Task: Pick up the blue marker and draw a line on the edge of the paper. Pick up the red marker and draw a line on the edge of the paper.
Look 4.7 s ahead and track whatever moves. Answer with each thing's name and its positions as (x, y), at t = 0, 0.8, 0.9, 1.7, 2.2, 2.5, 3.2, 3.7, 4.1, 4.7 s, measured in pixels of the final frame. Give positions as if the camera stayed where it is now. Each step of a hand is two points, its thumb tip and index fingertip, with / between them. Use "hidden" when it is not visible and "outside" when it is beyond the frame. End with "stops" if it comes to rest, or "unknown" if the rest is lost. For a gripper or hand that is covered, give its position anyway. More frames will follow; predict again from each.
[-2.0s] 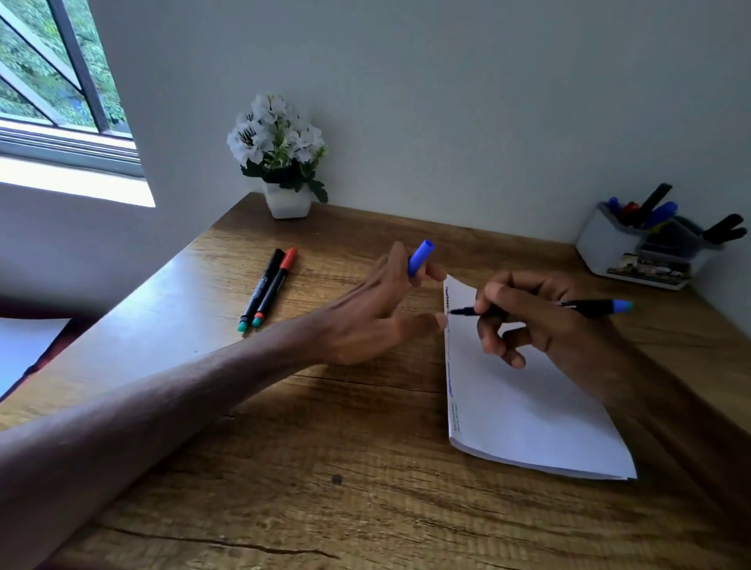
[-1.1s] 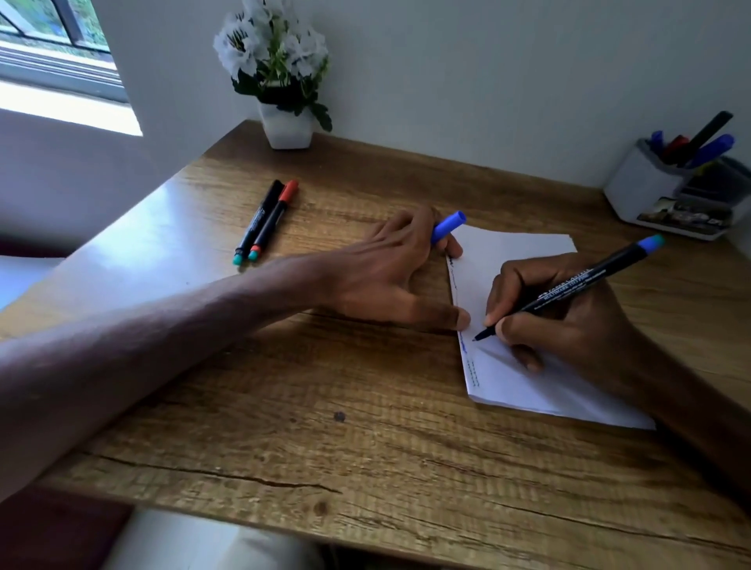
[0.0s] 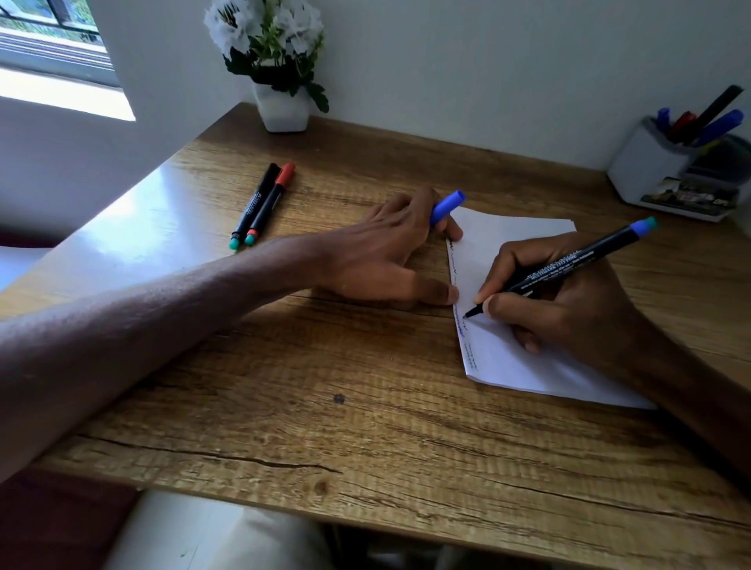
blue marker: (561, 267) (557, 258) (556, 256) (638, 206) (575, 215) (562, 225) (674, 149) outside outside outside
blue marker cap: (446, 207) (447, 208) (446, 208) (467, 208) (477, 223) (479, 237) (624, 131) outside outside outside
left hand: (457, 289)/(449, 231) (461, 290)/(452, 230) (460, 286)/(455, 229) (465, 212)/(476, 204) (477, 223)/(485, 217) (500, 241)/(488, 253) (682, 138)/(643, 146) (588, 201)/(581, 208) (584, 199)/(586, 200) (483, 179)/(499, 172)
right hand: (478, 300)/(481, 305) (483, 287)/(485, 293) (483, 283)/(487, 290) (583, 197)/(538, 192) (531, 222)/(519, 211) (530, 230)/(518, 221) (672, 143)/(655, 139) outside outside (660, 151)/(647, 148)

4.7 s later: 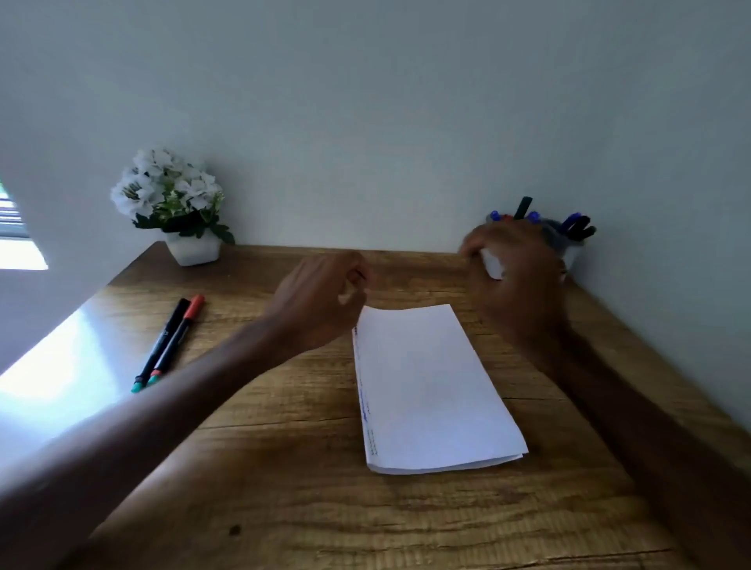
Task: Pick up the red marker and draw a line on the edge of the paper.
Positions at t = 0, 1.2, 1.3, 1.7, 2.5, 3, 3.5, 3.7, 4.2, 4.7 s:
red marker: (176, 340) (254, 322) (244, 349) (331, 370) (365, 345) (411, 278) (413, 355) (414, 345) stops
red marker cap: (194, 307) (268, 313) (276, 299) (309, 305) (335, 344) (307, 313) (331, 348) stops
left hand: (361, 290)/(372, 282) (262, 315)/(250, 311) (267, 311)/(270, 311) (316, 328)/(322, 339) (341, 347)/(343, 339) (341, 348)/(310, 338) (368, 457)/(348, 354) (367, 464)/(344, 360) stops
right hand: (476, 256)/(467, 255) (357, 362)/(342, 366) (360, 347)/(347, 346) (349, 318)/(327, 317) (349, 346)/(340, 332) (398, 318)/(389, 307) (379, 378)/(362, 369) (368, 389)/(368, 382) stops

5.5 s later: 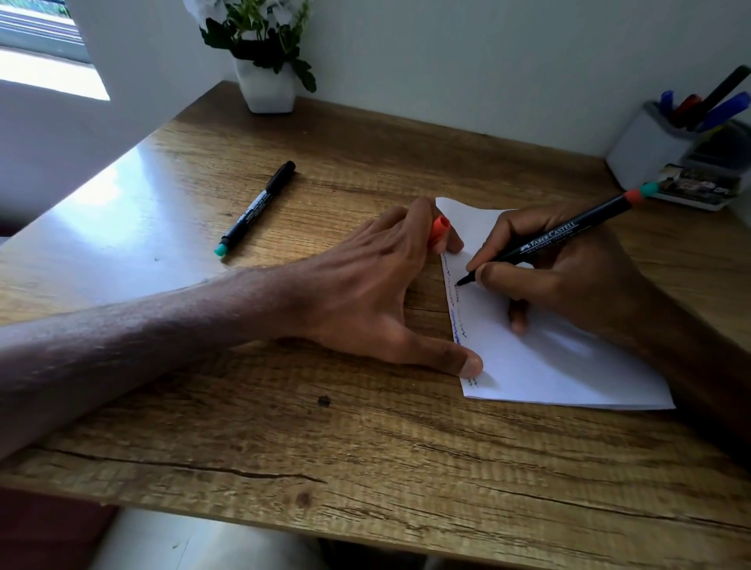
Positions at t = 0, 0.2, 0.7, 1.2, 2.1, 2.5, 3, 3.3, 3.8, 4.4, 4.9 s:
red marker: (557, 234) (555, 232) (609, 194) (604, 195) (565, 202) (532, 222) (545, 194) (543, 156) outside outside outside
red marker cap: (438, 229) (439, 229) (426, 180) (430, 215) (440, 223) (448, 241) (473, 216) (503, 154) outside outside outside
left hand: (477, 369)/(454, 250) (479, 370)/(456, 249) (453, 192)/(438, 203) (457, 221)/(449, 236) (470, 227)/(467, 235) (491, 237)/(478, 252) (511, 223)/(474, 264) (547, 163)/(532, 176) (596, 214)/(592, 216) (586, 214)/(588, 216) (586, 213)/(587, 218)
right hand: (476, 272)/(478, 272) (476, 270)/(478, 271) (518, 204)/(507, 196) (542, 199)/(517, 191) (514, 210)/(508, 204) (488, 238)/(483, 215) (511, 216)/(500, 202) (613, 151)/(628, 98) outside outside outside

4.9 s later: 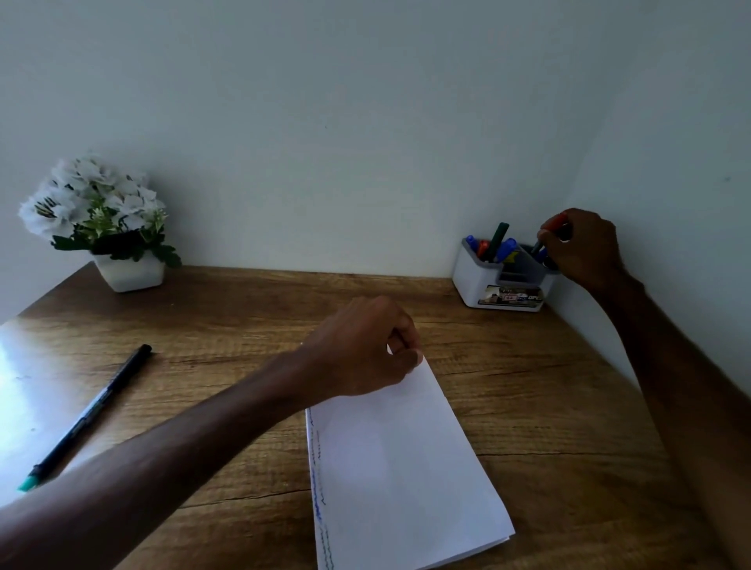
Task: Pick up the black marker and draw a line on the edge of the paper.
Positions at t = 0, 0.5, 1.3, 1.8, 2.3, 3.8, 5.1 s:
black marker: (90, 414) (90, 414) (142, 433) (220, 426) (327, 404) (362, 388) (356, 386)
red marker cap: (554, 223) (549, 246) stops
black marker cap: (134, 362) (134, 362) (185, 355) (229, 348) (295, 399) (290, 379) (291, 380)
left hand: (420, 351)/(423, 354) (415, 347)/(417, 350) (147, 374)/(157, 339) (221, 356)/(249, 320) (313, 414)/(329, 374) (317, 509)/(303, 384) (317, 510)/(301, 387)
right hand: (544, 233)/(549, 230) (567, 242)/(544, 225) (328, 404)/(311, 425) (289, 383)/(282, 385) (326, 405)/(314, 381) (327, 423)/(318, 431) (323, 411)/(314, 421)

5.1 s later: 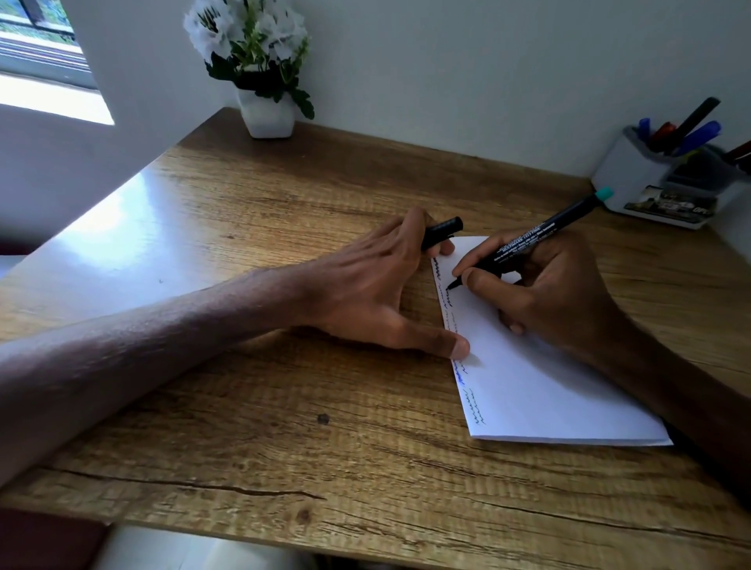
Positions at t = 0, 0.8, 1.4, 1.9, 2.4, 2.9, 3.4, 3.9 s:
black marker: (529, 240) (600, 196) (608, 193) (534, 216) (568, 166) (681, 176) outside outside
black marker cap: (442, 232) (438, 206) (447, 223) (453, 232) (489, 180) (681, 128) outside hidden
left hand: (465, 346)/(445, 244) (435, 212)/(429, 229) (443, 228)/(451, 230) (462, 234)/(450, 261) (528, 188)/(509, 223) (713, 136)/(621, 177) (623, 206)/(614, 216) (623, 212)/(607, 225)
right hand: (466, 269)/(462, 274) (544, 205)/(520, 198) (542, 206)/(528, 198) (501, 227)/(496, 213) (601, 172)/(602, 138) (685, 149)/(690, 126) outside outside

